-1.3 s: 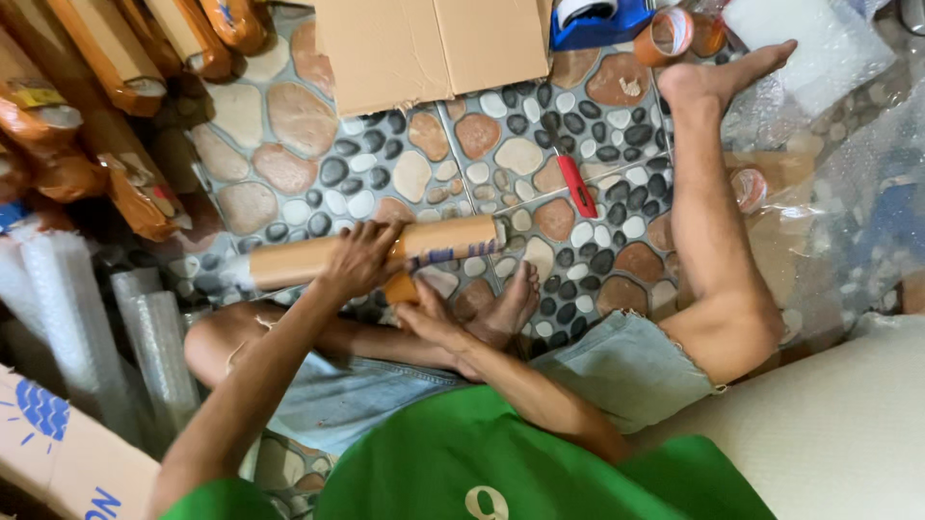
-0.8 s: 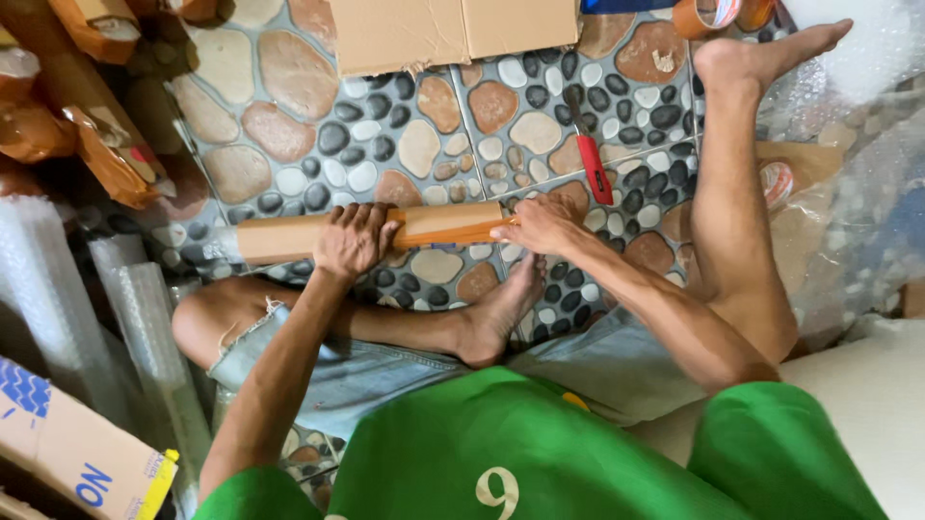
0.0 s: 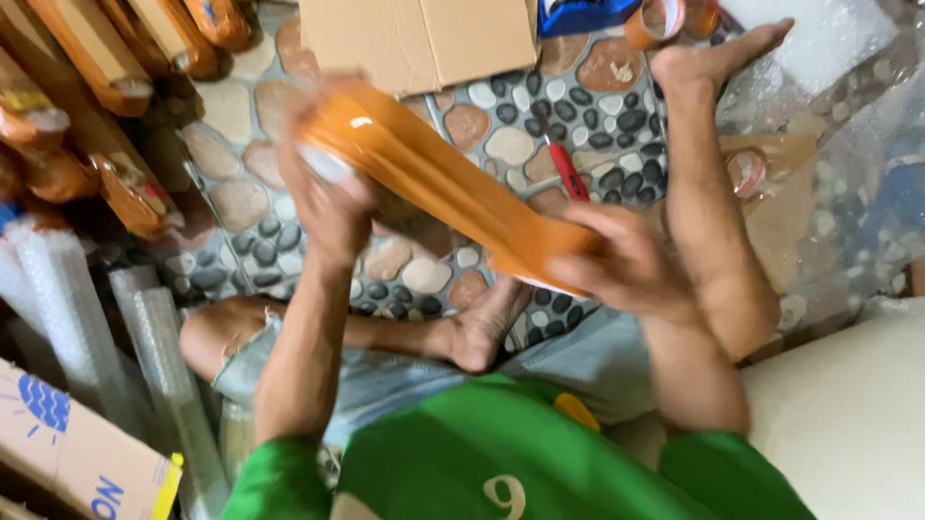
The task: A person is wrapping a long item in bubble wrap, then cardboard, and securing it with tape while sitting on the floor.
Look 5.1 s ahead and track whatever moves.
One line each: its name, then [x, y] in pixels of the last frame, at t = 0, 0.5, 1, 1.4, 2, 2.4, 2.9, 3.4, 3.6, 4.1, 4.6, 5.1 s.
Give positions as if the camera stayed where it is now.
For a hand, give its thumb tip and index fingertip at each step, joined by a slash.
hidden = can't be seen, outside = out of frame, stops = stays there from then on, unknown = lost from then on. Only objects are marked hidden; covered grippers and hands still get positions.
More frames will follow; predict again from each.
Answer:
long cardboard package with orange tape: [379, 185] [292, 237] [331, 240] [364, 224] [300, 246] [301, 248] [395, 196] [266, 208] [279, 218] [284, 226] [326, 216] [285, 226]
orange tape roll: [556, 257] [466, 240] [540, 247] [403, 236] [466, 262] [453, 257] [592, 191] [442, 257] [440, 255] [467, 267] [391, 238] [452, 252]
left hand: [356, 198]/[352, 120] [138, 252]/[176, 223] [463, 288]/[463, 211] [317, 172]/[311, 123] [149, 207]/[135, 199] [398, 260]/[406, 236] [440, 251]/[419, 185] [60, 169]/[133, 156] [110, 177]/[136, 173] [421, 266]/[435, 222] [199, 170]/[239, 126] [132, 208]/[148, 199]
right hand: [548, 273]/[566, 267] [445, 254]/[482, 248] [514, 255]/[547, 249] [396, 209]/[407, 214] [441, 279]/[478, 271] [435, 273]/[469, 270] [592, 190]/[590, 177] [429, 272]/[455, 272] [420, 263]/[455, 272] [453, 284]/[467, 278] [376, 260]/[386, 236] [436, 266]/[469, 263]

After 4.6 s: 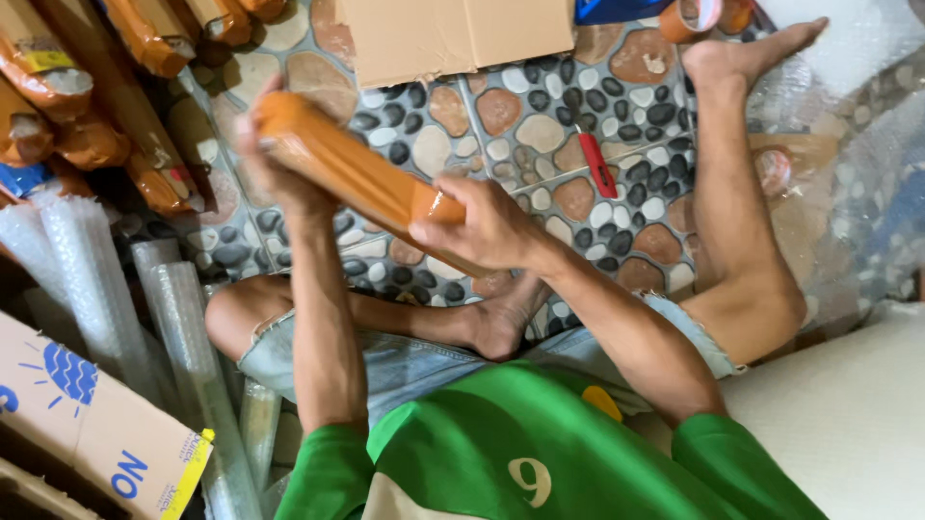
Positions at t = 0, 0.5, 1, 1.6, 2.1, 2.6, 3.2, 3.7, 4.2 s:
long cardboard package with orange tape: [369, 188] [314, 199] [356, 202] [360, 236] [350, 232] [427, 84] outside outside outside
orange tape roll: [445, 211] [479, 233] [510, 229] [551, 246] [551, 246] [551, 246] [549, 253] [551, 252] [551, 240]
red-handled knife: [594, 156] [594, 156] [594, 156] [597, 156] [544, 270] [542, 161] [552, 152] stops
long orange-taped package with blue print: [264, 7] [264, 7] [264, 7] [264, 7] [264, 7] [264, 7] [264, 7] outside outside
left hand: [251, 132]/[287, 89] [162, 173]/[176, 164] [490, 243]/[502, 195] [495, 261]/[502, 244] [478, 263]/[480, 251] [473, 115]/[474, 86] [487, 0]/outside outside outside
right hand: [425, 234]/[429, 211] [461, 247]/[493, 246] [499, 229]/[524, 232] [546, 195]/[569, 178] [571, 296]/[544, 262] [558, 241]/[557, 216] [554, 278]/[561, 256] [548, 274]/[558, 258] [547, 268]/[557, 254]

